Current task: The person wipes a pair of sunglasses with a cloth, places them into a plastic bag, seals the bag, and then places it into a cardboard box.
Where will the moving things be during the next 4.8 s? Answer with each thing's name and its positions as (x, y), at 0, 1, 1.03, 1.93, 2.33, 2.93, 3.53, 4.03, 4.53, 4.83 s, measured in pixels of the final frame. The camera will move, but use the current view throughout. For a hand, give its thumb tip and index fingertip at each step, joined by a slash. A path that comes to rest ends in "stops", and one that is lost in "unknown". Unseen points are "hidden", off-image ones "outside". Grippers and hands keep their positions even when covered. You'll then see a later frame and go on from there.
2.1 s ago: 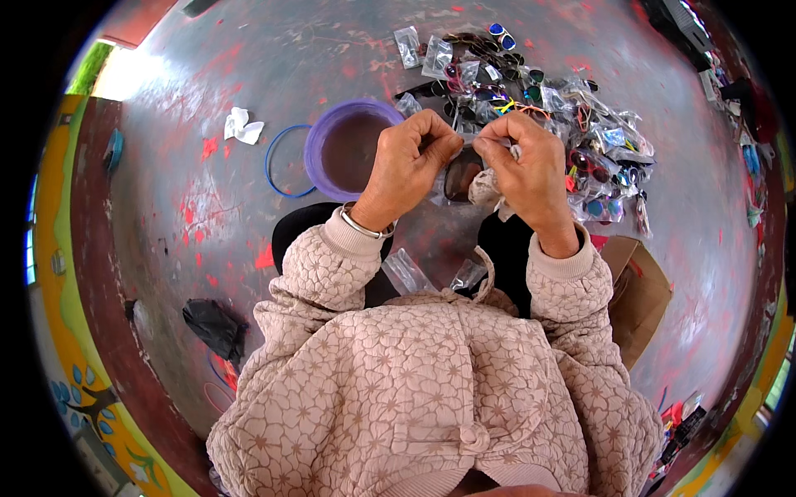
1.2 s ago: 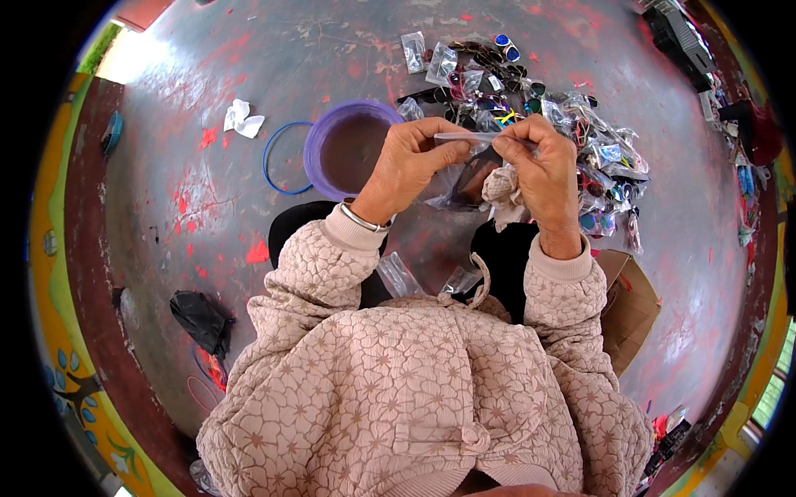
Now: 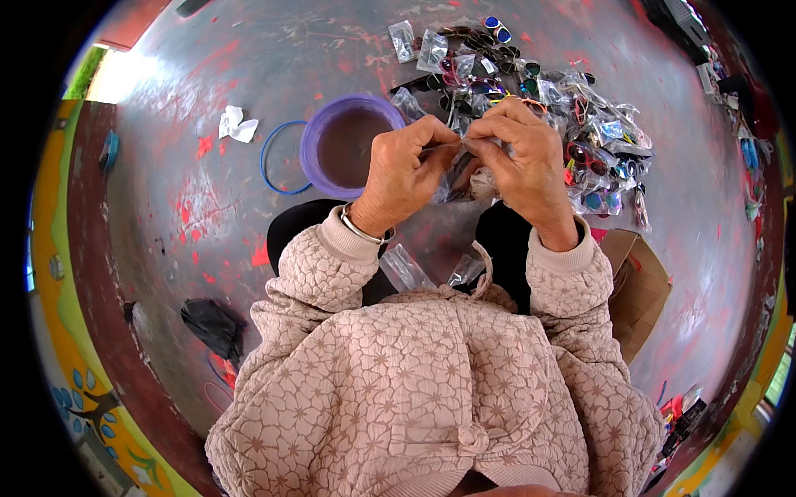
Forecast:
clear zip bag with dark sunglasses: (461, 174) (460, 161) (461, 160) (472, 115) (455, 132) (455, 143) (458, 146) (458, 147) (462, 150) (464, 156)
beige wiping cloth: (484, 185) (505, 174) (506, 175) (507, 175) (501, 171) stops
left hand: (453, 146)/(451, 142) (444, 124)/(439, 140) (443, 124)/(438, 140) (477, 156)/(473, 106) (435, 110)/(448, 115) (443, 116)/(439, 121) (441, 117)/(445, 118) (440, 115)/(445, 122) (447, 120)/(450, 126) (458, 129)/(456, 115)
right hand: (473, 142)/(477, 134) (496, 125)/(501, 122) (496, 125)/(501, 123) (514, 106)/(510, 118) (500, 117)/(506, 117) (488, 131)/(495, 121) (490, 127)/(497, 119) (492, 124)/(495, 118) stops

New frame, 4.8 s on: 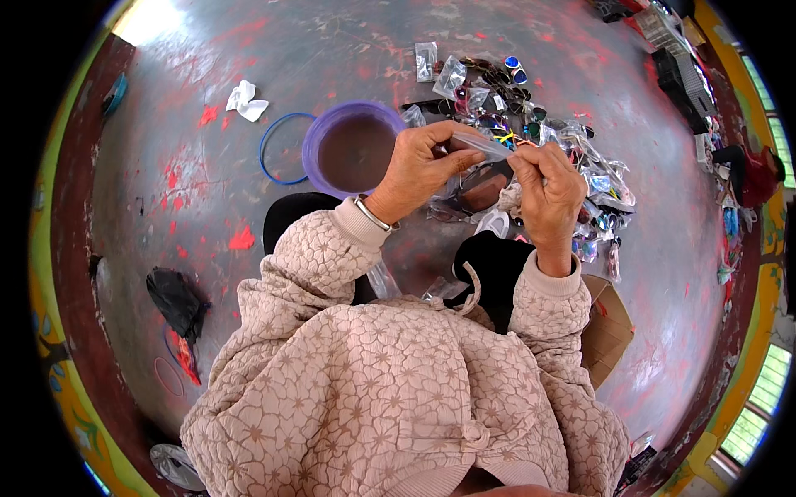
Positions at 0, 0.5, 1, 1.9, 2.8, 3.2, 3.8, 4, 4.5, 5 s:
clear zip bag with dark sunglasses: (479, 180) (477, 187) (473, 190) (470, 177) (479, 150) (479, 145) (482, 152) (493, 143) (468, 142) (464, 204)
beige wiping cloth: (510, 200) (510, 202) (505, 206) (504, 202) (506, 198) (509, 199) (513, 198) (511, 186) (465, 219) (514, 208)
left hand: (478, 156)/(479, 143) (473, 157)/(473, 156) (482, 157)/(481, 158) (472, 157)/(468, 156) (487, 180)/(491, 139) (481, 176)/(482, 148) (483, 190)/(491, 157) (490, 187)/(475, 114) (484, 195)/(493, 137) (461, 209)/(490, 181)
right hand: (514, 156)/(520, 153) (514, 158)/(518, 158) (510, 161)/(512, 160) (504, 164)/(508, 158) (518, 150)/(524, 147) (517, 149)/(516, 150) (527, 149)/(530, 153) (533, 148)/(537, 153) (465, 181)/(465, 162) (515, 152)/(512, 151)

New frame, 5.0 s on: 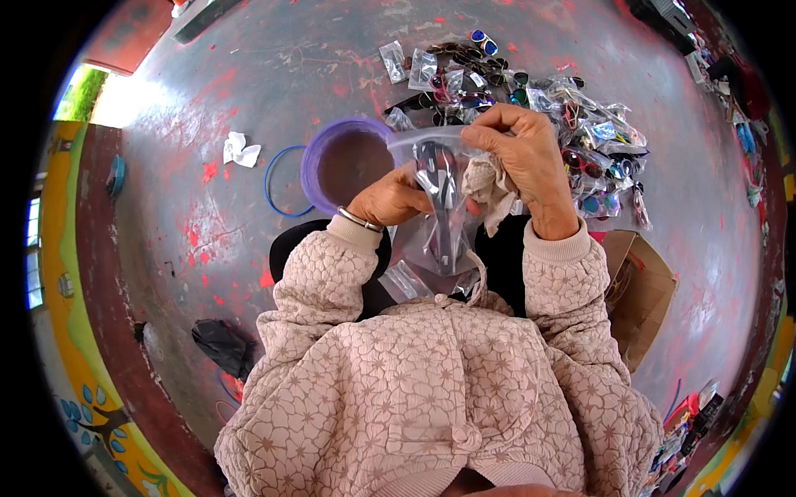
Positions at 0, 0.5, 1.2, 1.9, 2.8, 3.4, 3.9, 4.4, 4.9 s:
clear zip bag with dark sunglasses: (438, 196) (449, 164) (445, 173) (436, 199) (408, 140) (372, 118) (382, 118) (390, 108) (427, 140)
beige wiping cloth: (488, 186) (497, 168) (509, 161) (449, 136) (511, 155) (491, 185) (467, 188) (460, 195) (491, 189)
left hand: (439, 202)/(463, 165) (427, 171)/(458, 131) (459, 192)/(460, 150) (461, 203)/(464, 154) (403, 128)/(419, 121) (345, 108)/(378, 102) (362, 106)/(365, 87) (359, 102)/(357, 91) (359, 122)/(410, 106)
right hand: (469, 129)/(469, 129) (493, 111)/(497, 120) (497, 104)/(501, 103) (467, 101)/(471, 100) (534, 89)/(520, 109) (457, 158)/(470, 152) (458, 127)/(455, 140) (450, 127)/(443, 136) (480, 136)/(472, 135)

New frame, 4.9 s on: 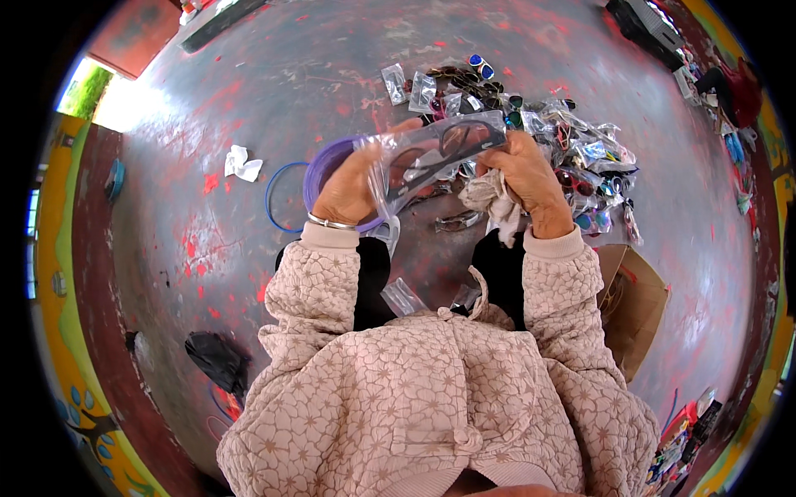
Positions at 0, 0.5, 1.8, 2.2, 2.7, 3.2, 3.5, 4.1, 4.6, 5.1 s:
clear zip bag with dark sunglasses: (435, 155) (454, 156) (455, 190) (452, 191) (420, 197) (460, 190) (665, 288) (595, 280) stops
beige wiping cloth: (493, 201) (541, 181) (499, 190) (514, 171) (566, 172) (565, 262) (636, 335) (577, 308) hidden hidden
left hand: (377, 134)/(420, 124) (399, 138)/(431, 140) (454, 198)/(470, 136) (460, 182)/(469, 149) (425, 194)/(445, 156) (421, 112)/(438, 110) (595, 215)/(590, 211) (472, 176)/(483, 173) (458, 188)/(464, 188) (440, 191)/(447, 192)
right hand: (483, 153)/(475, 152) (546, 135)/(536, 131) (487, 139)/(484, 140) (517, 124)/(517, 124) (528, 119)/(526, 100) (580, 238)/(580, 218) (662, 319)/(662, 307) (587, 309)/(586, 306) (584, 287)/(588, 294) (586, 286)/(588, 286)

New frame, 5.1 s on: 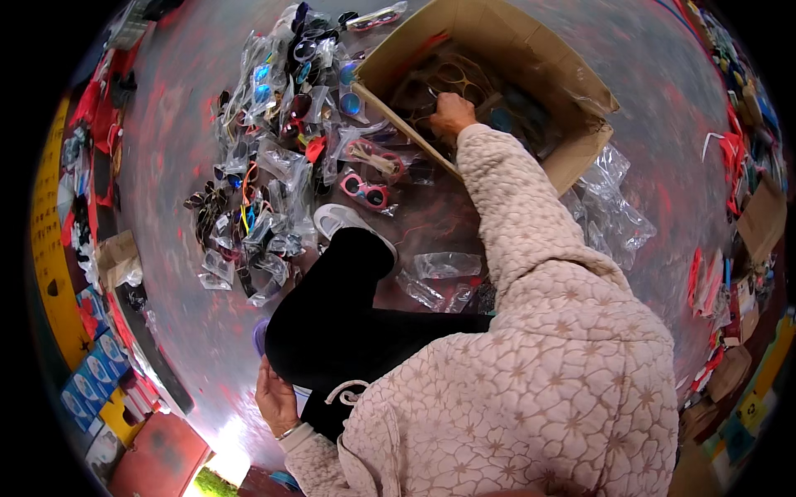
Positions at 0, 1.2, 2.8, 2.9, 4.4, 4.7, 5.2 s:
clear zip bag with dark sunglasses: (432, 97) (442, 73) hidden hidden hidden hidden hidden
beige wiping cloth: hidden (472, 110) hidden hidden hidden (255, 215) (246, 405)
left hand: (262, 369)/(266, 353) (261, 365)/(267, 351) (240, 377)/(246, 361) (242, 377)/(246, 360) (242, 376)/(245, 363) (243, 373)/(243, 356) (194, 381)/(198, 372)
right hand: (435, 118)/(440, 110) (449, 75)/(458, 84) (336, 270)/(335, 263) (336, 268)/(336, 262) (292, 179)/(300, 176) (254, 206)/(240, 187) (234, 389)/(209, 386)

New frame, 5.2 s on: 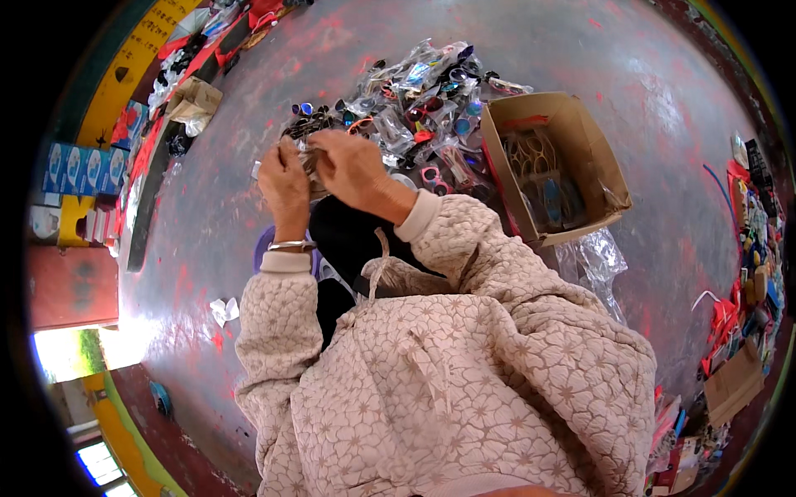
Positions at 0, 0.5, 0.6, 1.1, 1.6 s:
beige wiping cloth: (316, 178) (539, 149) (539, 152) (515, 152) (505, 162)
left hand: (290, 141)/(288, 147) (297, 148)/(304, 152) (284, 171)/(293, 168) (251, 235)/(259, 226) (167, 297)/(167, 273)
right hand: (327, 158)/(315, 140) (550, 131)/(546, 122) (554, 142)/(551, 132) (536, 123)/(531, 115) (516, 180)/(515, 176)

